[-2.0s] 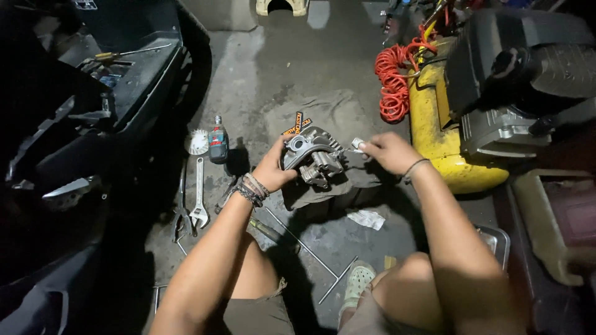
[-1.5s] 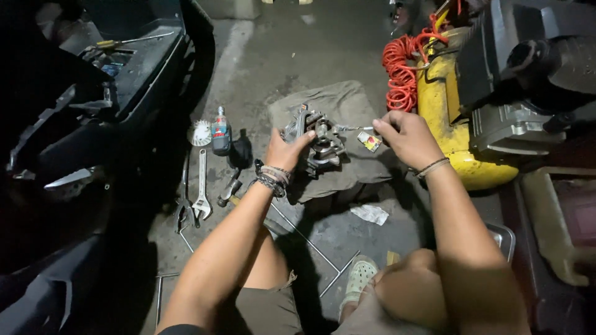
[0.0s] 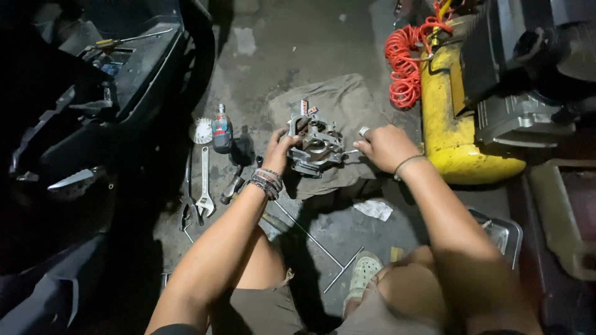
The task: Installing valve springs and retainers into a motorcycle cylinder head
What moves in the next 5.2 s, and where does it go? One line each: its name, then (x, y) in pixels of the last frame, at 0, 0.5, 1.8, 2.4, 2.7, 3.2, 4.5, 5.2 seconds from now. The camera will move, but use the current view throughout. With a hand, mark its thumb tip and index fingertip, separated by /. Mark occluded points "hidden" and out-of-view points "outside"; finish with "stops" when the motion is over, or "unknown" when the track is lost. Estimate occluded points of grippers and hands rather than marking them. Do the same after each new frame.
gray metal cylinder head: (315, 145) (316, 148) (317, 146) (313, 152) (312, 151) (314, 150) (296, 137) (336, 147)
thin metal hand tool: (351, 152) (337, 164) (331, 142) (367, 130) (376, 123) (370, 128) (394, 124) (399, 116)
left hand: (298, 134)/(288, 127) (301, 139)/(293, 125) (309, 142)/(291, 139) (303, 151)/(290, 156) (294, 141)/(283, 147) (303, 140)/(291, 149) (283, 132)/(265, 129) (316, 165)/(325, 127)
right hand: (360, 143)/(370, 146) (344, 169)/(355, 168) (340, 145)/(351, 149) (378, 124)/(389, 130) (386, 124)/(392, 125) (378, 131)/(387, 129) (404, 126)/(405, 123) (409, 121)/(412, 115)

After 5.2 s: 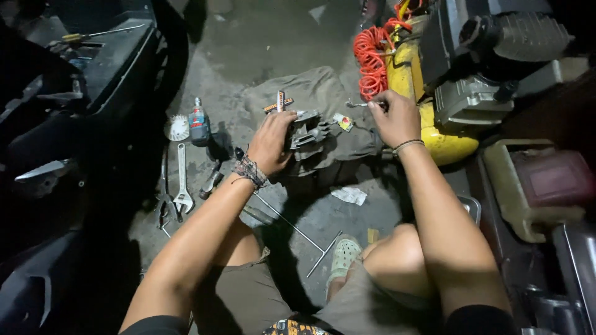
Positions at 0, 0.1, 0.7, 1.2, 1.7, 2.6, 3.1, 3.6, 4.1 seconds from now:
gray metal cylinder head: (308, 133) (310, 135) (310, 136) (307, 139) (307, 145) (306, 149) (295, 141) (302, 146) (304, 145)
thin metal hand tool: (364, 104) (363, 106) (345, 116) (329, 139) (327, 133) (322, 128) (312, 132) (303, 135) (303, 141)
left hand: (291, 152)/(297, 114) (293, 151)/(300, 118) (309, 157)/(315, 149) (300, 166)/(312, 158) (298, 173)/(311, 164) (296, 168)/(305, 161) (297, 167)/(304, 160) stops
right hand: (373, 108)/(376, 103) (372, 108)/(375, 103) (353, 117)/(353, 113) (334, 142)/(336, 140) (336, 131)/(344, 129) (328, 124)/(337, 124) (295, 145)/(301, 144) (311, 135)/(317, 136) (311, 138)/(319, 137)

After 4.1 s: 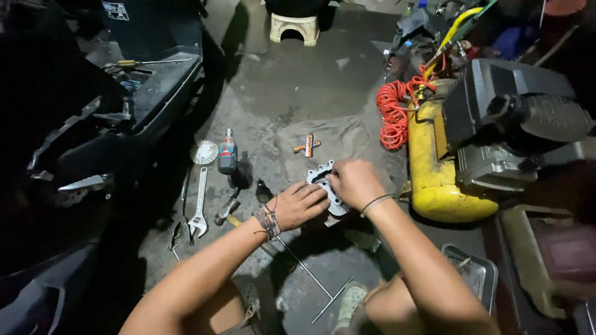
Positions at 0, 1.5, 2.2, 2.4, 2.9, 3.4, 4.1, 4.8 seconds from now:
thin metal hand tool: (324, 181) (324, 177) (348, 167) (320, 175) (325, 172) (330, 170) (343, 162) (347, 157)
left hand: (322, 206)/(329, 200) (320, 202)/(323, 198) (316, 203)/(321, 198) (316, 203)/(322, 197) (325, 223)/(303, 161) (327, 211)/(300, 155) (326, 210)/(305, 166) (324, 207)/(304, 161)
right hand: (332, 180)/(340, 179) (331, 177)/(334, 174) (356, 167)/(362, 164) (326, 177)/(328, 173) (344, 165)/(351, 168) (339, 166)/(340, 161) (351, 161)/(355, 159) (353, 157)/(353, 157)

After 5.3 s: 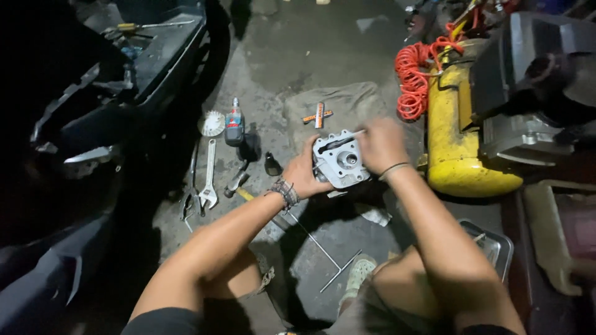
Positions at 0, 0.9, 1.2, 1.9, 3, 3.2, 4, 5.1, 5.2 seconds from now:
gray metal cylinder head: (341, 159) (346, 170) (341, 171) (354, 170) (347, 195) (355, 195) (358, 194) (358, 187) (353, 185)
thin metal hand tool: (352, 135) (346, 150) (338, 155) (368, 146) (349, 197) (380, 184) (383, 183) (372, 180) (355, 188)
left hand: (338, 186)/(318, 136) (336, 193)/(330, 138) (337, 194)/(330, 139) (347, 193)/(335, 139) (338, 217)/(352, 171) (333, 216)/(353, 170) (335, 215)/(356, 167) (337, 212)/(355, 156) (330, 206)/(352, 154)
right hand: (361, 137)/(360, 134) (361, 147)/(358, 143) (350, 151)/(350, 151) (383, 141)/(391, 141) (360, 201)/(366, 202) (391, 188)/(406, 187) (392, 187)/(404, 187) (383, 181)/(394, 183) (370, 193)/(373, 199)

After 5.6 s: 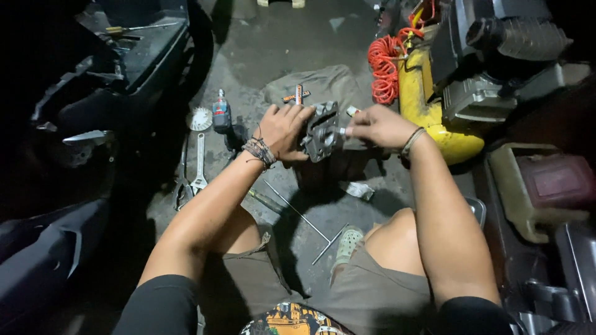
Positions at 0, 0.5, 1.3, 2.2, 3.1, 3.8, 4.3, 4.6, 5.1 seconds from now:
thin metal hand tool: (339, 130) (338, 119) (342, 121) (322, 145) (315, 146) (323, 142) (336, 137) (325, 145) (347, 125)
left hand: (304, 157)/(313, 102) (305, 152)/(311, 98) (307, 154)/(314, 110) (316, 153)/(320, 128) (316, 148)/(305, 110) stops
right hand: (354, 133)/(352, 138) (351, 127)/(352, 131) (350, 126)/(355, 126) (329, 148)/(334, 150) (322, 154)/(326, 155) (334, 148)/(341, 151) (346, 141)/(353, 144) (333, 153)/(339, 156) (355, 132)/(361, 134)

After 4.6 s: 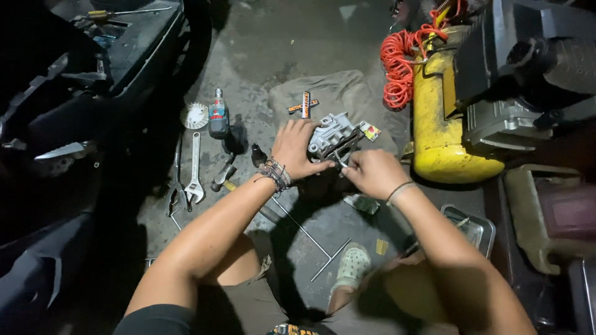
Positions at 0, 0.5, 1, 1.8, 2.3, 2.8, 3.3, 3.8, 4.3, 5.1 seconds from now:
thin metal hand tool: (341, 161) (366, 140) (355, 154) (383, 146) (381, 129) (394, 114) (353, 136) (365, 121) (345, 146) (355, 140)
left hand: (333, 165)/(320, 124) (333, 163)/(319, 124) (331, 162)/(318, 123) (327, 156)/(312, 123) (326, 152)/(311, 119) (326, 154)/(312, 120) stops
right hand: (350, 172)/(356, 174) (376, 150)/(382, 150) (363, 165)/(370, 165) (390, 152)/(393, 148) (389, 135)/(395, 136) (401, 122)/(403, 120) (365, 141)/(368, 141) (375, 126)/(383, 133) (361, 151)/(367, 153) (369, 138)/(372, 142)

